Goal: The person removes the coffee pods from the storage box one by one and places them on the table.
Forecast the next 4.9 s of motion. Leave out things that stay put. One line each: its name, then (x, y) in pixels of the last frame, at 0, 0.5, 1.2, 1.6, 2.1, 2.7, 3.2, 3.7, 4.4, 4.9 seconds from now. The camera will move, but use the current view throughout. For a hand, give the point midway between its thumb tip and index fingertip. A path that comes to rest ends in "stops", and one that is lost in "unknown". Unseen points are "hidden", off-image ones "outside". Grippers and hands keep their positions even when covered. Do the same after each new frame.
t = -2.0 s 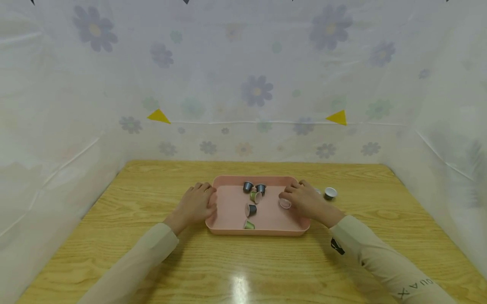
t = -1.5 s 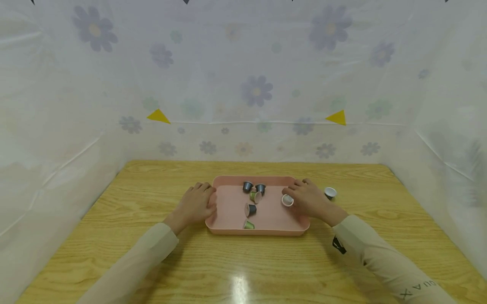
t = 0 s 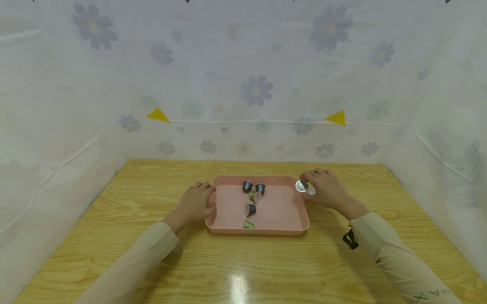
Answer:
dark coffee pod with silver lid: (302, 186) (312, 185) (329, 184) (338, 184) (343, 189) (345, 193) stops
right hand: (303, 190) (314, 189) (330, 188) (339, 188) (344, 192) (346, 196) (347, 196) (346, 194) (343, 190) (337, 188)

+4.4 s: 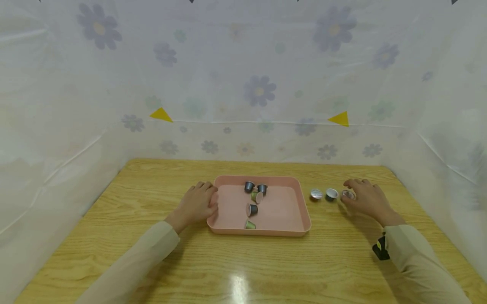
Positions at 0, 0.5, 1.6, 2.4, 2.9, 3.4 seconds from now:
right hand: (345, 191) (339, 189) (305, 192) (284, 198) (275, 197) (267, 195)

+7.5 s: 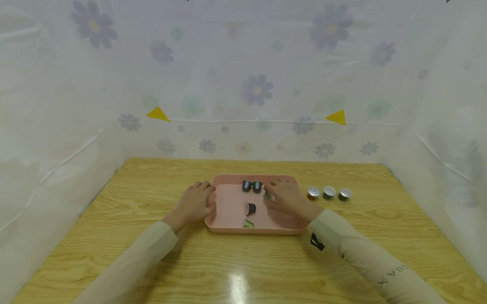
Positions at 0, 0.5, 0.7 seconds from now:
green coffee pod with silver lid: (269, 196) (280, 195) (284, 194)
right hand: (267, 197) (279, 197) (281, 197)

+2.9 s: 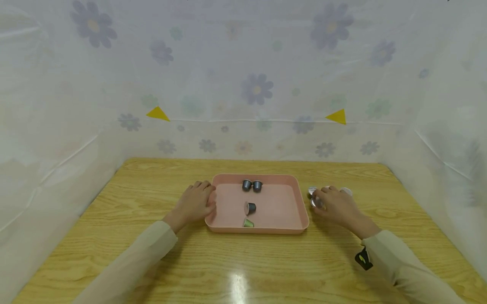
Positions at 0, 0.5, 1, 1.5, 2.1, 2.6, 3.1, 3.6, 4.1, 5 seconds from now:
right hand: (316, 204) (316, 206) (317, 206) (316, 204) (308, 198) (295, 197) (280, 200) (267, 204) (257, 205) (248, 207)

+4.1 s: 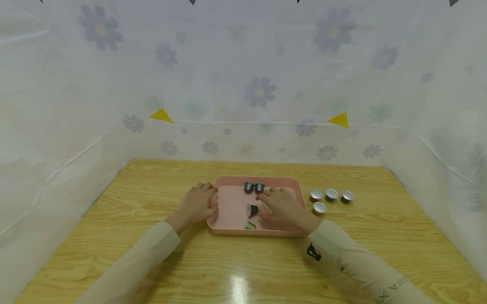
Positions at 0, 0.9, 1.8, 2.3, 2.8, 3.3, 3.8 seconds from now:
black coffee pod with silver lid: (253, 211) (253, 211) (250, 211) (251, 211) (256, 209) (266, 207) (278, 205)
right hand: (259, 207) (250, 209) (249, 211) (251, 210) (256, 209) (266, 208) (278, 207)

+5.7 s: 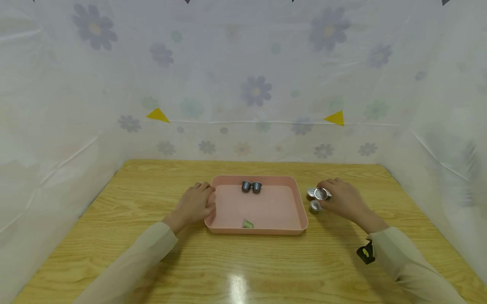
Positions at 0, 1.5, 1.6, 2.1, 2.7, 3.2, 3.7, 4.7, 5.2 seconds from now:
black coffee pod with silver lid: (320, 194) (330, 203) stops
right hand: (320, 196) (331, 206) (331, 206) (332, 205) (332, 203) (327, 199) (314, 199) (289, 208) (277, 213)

